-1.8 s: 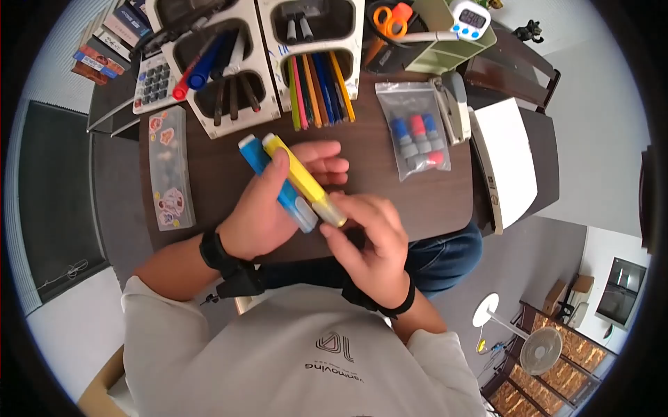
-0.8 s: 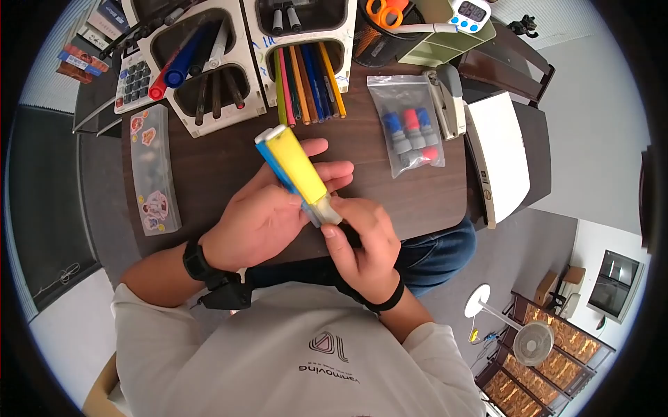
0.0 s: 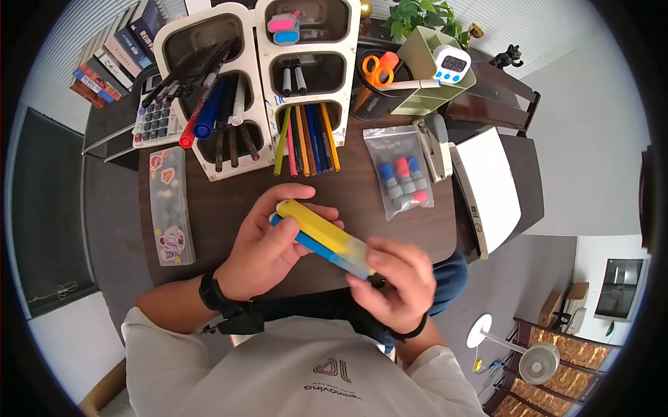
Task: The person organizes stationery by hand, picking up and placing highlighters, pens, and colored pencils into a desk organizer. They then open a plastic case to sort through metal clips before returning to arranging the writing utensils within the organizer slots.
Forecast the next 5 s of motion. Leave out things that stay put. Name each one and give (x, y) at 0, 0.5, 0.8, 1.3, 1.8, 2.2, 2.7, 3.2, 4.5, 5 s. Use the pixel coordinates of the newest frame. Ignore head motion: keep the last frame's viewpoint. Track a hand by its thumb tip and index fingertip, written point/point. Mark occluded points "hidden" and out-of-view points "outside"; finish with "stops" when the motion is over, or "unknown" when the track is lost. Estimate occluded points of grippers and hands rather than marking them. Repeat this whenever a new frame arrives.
yellow highlighter: (326, 237) (326, 28) (312, 21) (312, 21) (312, 21) (312, 21) (312, 21) (312, 21) hidden hidden
blue highlighter: (316, 247) (326, 42) (324, 39) (324, 39) (324, 39) (324, 39) (324, 39) (324, 39) hidden hidden
yellow colored pencil: (331, 138) (331, 138) (331, 138) (322, 135) (348, 169) (308, 222) (289, 211) (301, 197) (311, 212) (331, 211)
pink colored pencil: (290, 146) (290, 146) (290, 146) (297, 153) (319, 169) hidden hidden hidden (292, 217) (289, 213)
lime green colored pencil: (282, 142) (282, 142) (282, 142) (291, 155) (310, 173) (291, 229) (277, 218) (285, 209) (284, 220) (284, 217)
left hand: (280, 213)/(307, 189) (255, 180)/(274, 162) (275, 195)/(285, 155) (267, 187)/(283, 152) (279, 192)/(309, 185) (327, 232)/(337, 214) (322, 213)/(322, 209) (335, 220)/(343, 203) (300, 207)/(326, 203) (297, 200)/(327, 197)
right hand: (350, 277)/(374, 251) (331, 63)/(333, 15) (347, 111)/(351, 63) (314, 183)/(285, 129) (325, 225)/(320, 226) (307, 304)/(307, 296) (331, 238)/(335, 228) (335, 229)/(336, 215) (323, 215)/(325, 190) (341, 270)/(338, 240)

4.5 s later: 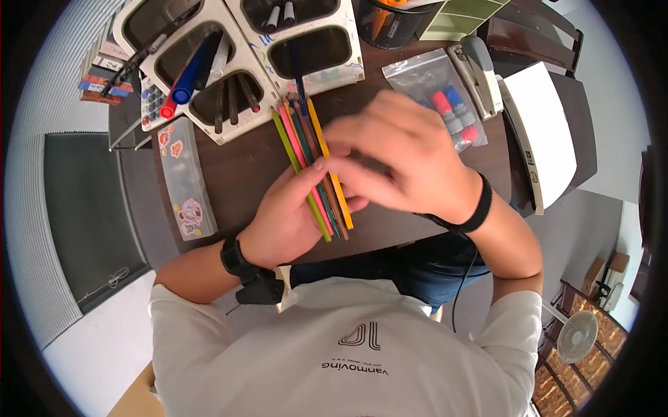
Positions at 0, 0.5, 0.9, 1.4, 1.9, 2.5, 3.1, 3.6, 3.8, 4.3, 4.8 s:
yellow colored pencil: (330, 163) (341, 161) (325, 92) (306, 77) stops
brown colored pencil: (324, 175) (323, 174) (326, 172) (326, 180) (315, 162) (371, 113) (314, 77) stops
dark brown colored pencil: hidden hidden (331, 166) (331, 173) (321, 162) (329, 175) (332, 179) (324, 169) (325, 168) (341, 176) hidden
dark green colored pencil: (316, 173) (315, 173) (320, 174) (320, 174) (311, 166) (317, 171) (321, 171) (315, 165) (314, 161) (309, 162) (333, 173)
blue colored pencil: hidden hidden hidden hidden hidden (329, 190) (331, 200) (328, 193) (327, 190) (324, 184) (322, 163)
left hand: (314, 158)/(348, 150) (309, 151)/(348, 143) (312, 155)/(354, 150) (310, 153)/(350, 142) (300, 146)/(344, 139) (303, 149)/(346, 147) (312, 159)/(353, 167) (311, 157)/(352, 161) (309, 153)/(353, 149) (300, 149)/(346, 147) (306, 156)/(353, 143)
right hand: (337, 167)/(333, 134) (363, 236)/(356, 198) (341, 158)/(334, 115) (354, 168)/(339, 150) (349, 224)/(337, 207) (429, 135)/(393, 144) (340, 152)/(321, 80) (354, 232)/(352, 211) (351, 235)/(349, 216) (363, 232)/(367, 208) (381, 141)/(393, 113)

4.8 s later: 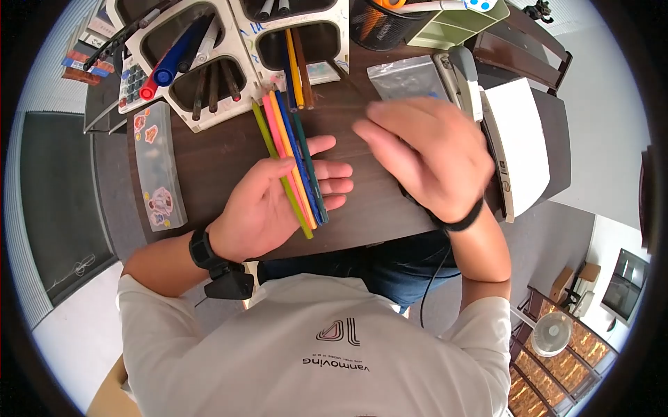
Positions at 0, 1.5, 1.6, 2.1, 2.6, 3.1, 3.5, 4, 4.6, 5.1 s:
dark green colored pencil: (311, 169) (324, 65) (326, 66) (317, 66) stops
blue colored pencil: (299, 158) (303, 158) (303, 158) (301, 162) (357, 78) (323, 66) stops
pink colored pencil: (287, 161) (290, 162) (289, 161) (282, 159) (286, 161) (283, 166) (314, 178) (342, 67) (331, 60) (331, 60)
light orange colored pencil: (293, 160) (297, 161) (296, 160) (290, 159) (296, 157) (288, 150) (301, 164) (300, 165) (298, 175) (277, 82)
left hand: (285, 149)/(332, 140) (284, 149)/(335, 148) (281, 149)/(336, 152) (282, 146)/(329, 137) (285, 146)/(334, 147) (275, 141)/(331, 136) (274, 145)/(336, 144) (281, 147)/(336, 149) (267, 140)/(329, 143) (268, 139)/(327, 166)
right hand: (364, 140)/(380, 114) (331, 146)/(324, 82) (328, 151)/(325, 77) (325, 237)/(317, 208) (358, 135)/(361, 98) (318, 244)/(297, 209) (341, 245)/(339, 208) (342, 136)/(350, 83) (323, 246)/(313, 223) (320, 162)/(315, 116)

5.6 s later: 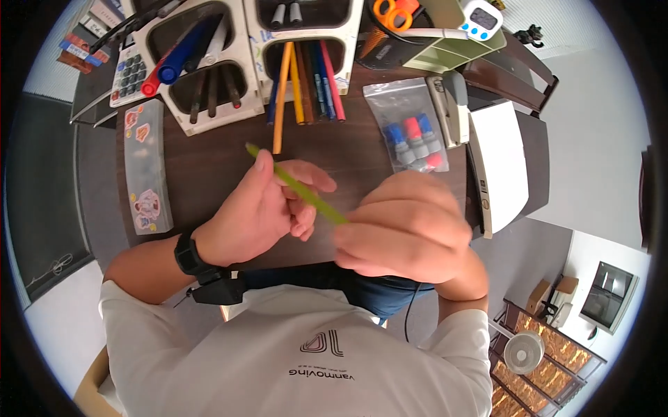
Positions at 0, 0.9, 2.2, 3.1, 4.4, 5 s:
lime green colored pencil: (299, 188) (311, 80) stops
bunch of dark pencils: (136, 21) (136, 21) (136, 21) (136, 21) outside (148, 201)
left hand: (265, 145)/(326, 183) (290, 159)/(299, 176) (301, 130)/(301, 85) (312, 149)/(314, 91) (214, 15)/outside (99, 239)/(99, 212)
right hand: (334, 245)/(341, 227) (350, 129)/(352, 108) (342, 182)/(353, 85) (344, 87)/(302, 72) (355, 118)/(318, 82) (252, 298)/(220, 252)

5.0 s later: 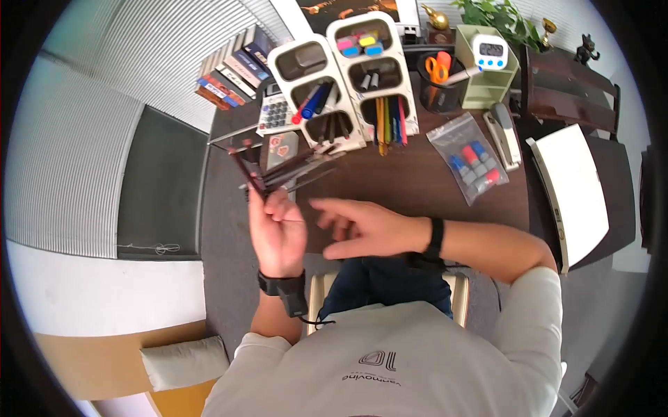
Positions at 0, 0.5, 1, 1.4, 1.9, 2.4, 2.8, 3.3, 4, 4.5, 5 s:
bunch of dark pencils: (287, 172) (351, 190) (356, 195) (357, 195) (357, 194) (357, 193) (357, 191) (361, 194) stops
dark pencil: hidden hidden hidden hidden (203, 163) (294, 72) (297, 76) (297, 76) hidden hidden hidden
dark pencil with white end: hidden hidden (343, 192) (341, 190) (342, 193) (344, 191) (343, 192) (298, 188) (296, 75) (295, 77) hidden
gray pencil: hidden hidden hidden hidden hidden hidden hidden (350, 176) (350, 178) (350, 179) (251, 190)
left hand: (248, 186)/(254, 171) (320, 207)/(322, 194) (333, 229)/(330, 213) (328, 227)/(325, 219) (196, 209)/(195, 207) (280, 85)/(274, 79) (306, 164)/(292, 167) (273, 206)/(271, 197) (291, 89)/(281, 74) (347, 228)/(341, 225) (241, 198)/(229, 197)
right hand: (332, 248)/(321, 217) (336, 190)/(331, 189) (338, 185)/(329, 199) (339, 185)/(330, 191) (341, 181)/(334, 195) (340, 183)/(333, 197) (340, 180)/(331, 194) (340, 179)/(327, 198) unknown

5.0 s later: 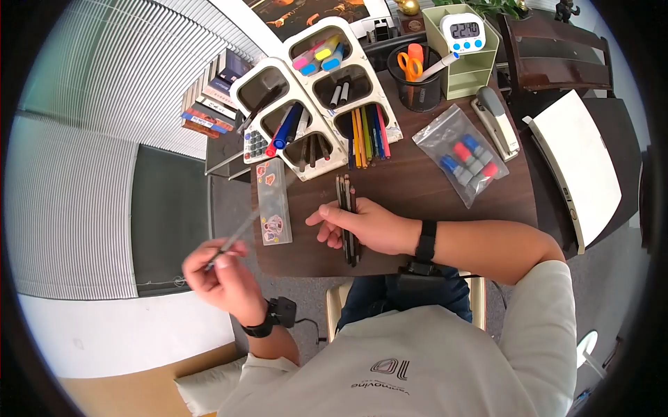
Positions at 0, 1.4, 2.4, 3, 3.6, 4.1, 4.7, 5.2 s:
gray pencil: (236, 236) (259, 109) hidden hidden hidden hidden hidden hidden
dark pencil: hidden (344, 218) (263, 105) hidden hidden hidden hidden hidden
dark pencil: hidden hidden hidden (346, 217) (252, 194) (259, 106) hidden hidden
dark pencil with white end: hidden hidden hidden hidden (334, 236) (336, 234) (337, 234) (234, 232)
left hand: (226, 248)/(214, 248) (339, 252)/(334, 247) (260, 123)/(245, 116) (335, 253)/(332, 251) (244, 234)/(245, 233) (254, 120)/(241, 114) (323, 248)/(319, 252) (224, 246)/(220, 245)
right hand: (323, 207)/(312, 226) (327, 199)/(310, 221) (327, 198)/(312, 226) stops

